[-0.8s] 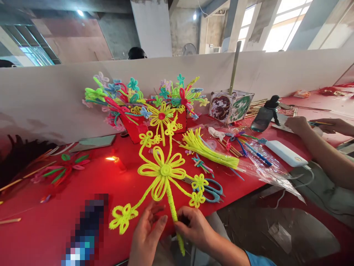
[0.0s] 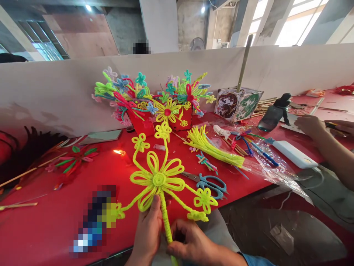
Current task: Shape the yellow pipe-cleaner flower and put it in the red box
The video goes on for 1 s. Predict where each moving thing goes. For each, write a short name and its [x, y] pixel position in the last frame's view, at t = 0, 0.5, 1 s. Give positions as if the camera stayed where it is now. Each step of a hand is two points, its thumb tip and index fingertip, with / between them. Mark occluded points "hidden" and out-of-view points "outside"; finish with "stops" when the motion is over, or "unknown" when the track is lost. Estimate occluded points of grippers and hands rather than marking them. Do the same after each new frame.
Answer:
yellow pipe-cleaner flower: [159, 180] [159, 191] [174, 199]
left hand: [158, 192]/[163, 191] [157, 199]/[157, 192] [177, 210]/[172, 193]
right hand: [166, 253]/[172, 245] [193, 194]/[185, 196] [179, 204]/[190, 213]

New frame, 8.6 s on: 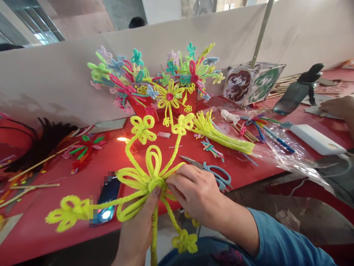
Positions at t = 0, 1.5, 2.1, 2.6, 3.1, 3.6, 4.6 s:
yellow pipe-cleaner flower: [157, 186] [162, 187] [168, 184] [182, 193] [179, 193] [177, 191] [182, 176]
right hand: [172, 184]/[169, 186] [180, 181]/[178, 165] [182, 183]/[181, 175] [186, 187]/[182, 182] [180, 186]/[177, 182] [178, 184]/[174, 181] [187, 166]/[186, 165]

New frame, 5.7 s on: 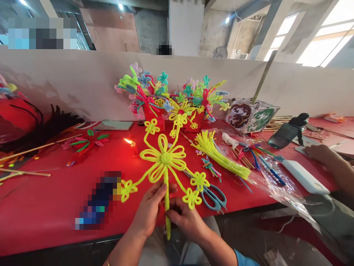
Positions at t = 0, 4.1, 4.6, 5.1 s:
yellow pipe-cleaner flower: [166, 159] [144, 173] [160, 192] [164, 192]
left hand: [168, 185]/[170, 183] [146, 175]/[147, 171] unknown
right hand: [166, 214]/[165, 211] [172, 186]/[171, 187] [194, 158]/[190, 159] [192, 158]/[191, 159]

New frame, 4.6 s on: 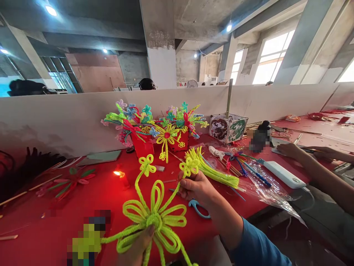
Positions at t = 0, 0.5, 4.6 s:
yellow pipe-cleaner flower: [154, 222] [159, 222] [172, 184]
right hand: [180, 181]/[179, 182] [181, 180]/[181, 181] [178, 244]/[177, 238]

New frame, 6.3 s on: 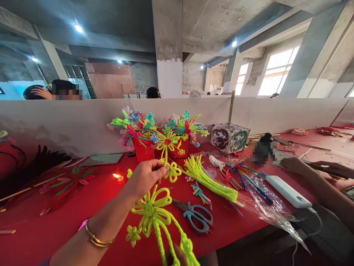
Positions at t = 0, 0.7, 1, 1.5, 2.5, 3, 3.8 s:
yellow pipe-cleaner flower: [149, 210] [183, 182] [181, 177] [157, 199] [161, 212] [167, 214] [167, 211]
left hand: [170, 167]/[168, 172] [148, 203]/[149, 201] [163, 236]/[162, 231] [154, 212]/[154, 209] [159, 221]/[157, 220] [164, 221]/[161, 219] [166, 220]/[166, 216]

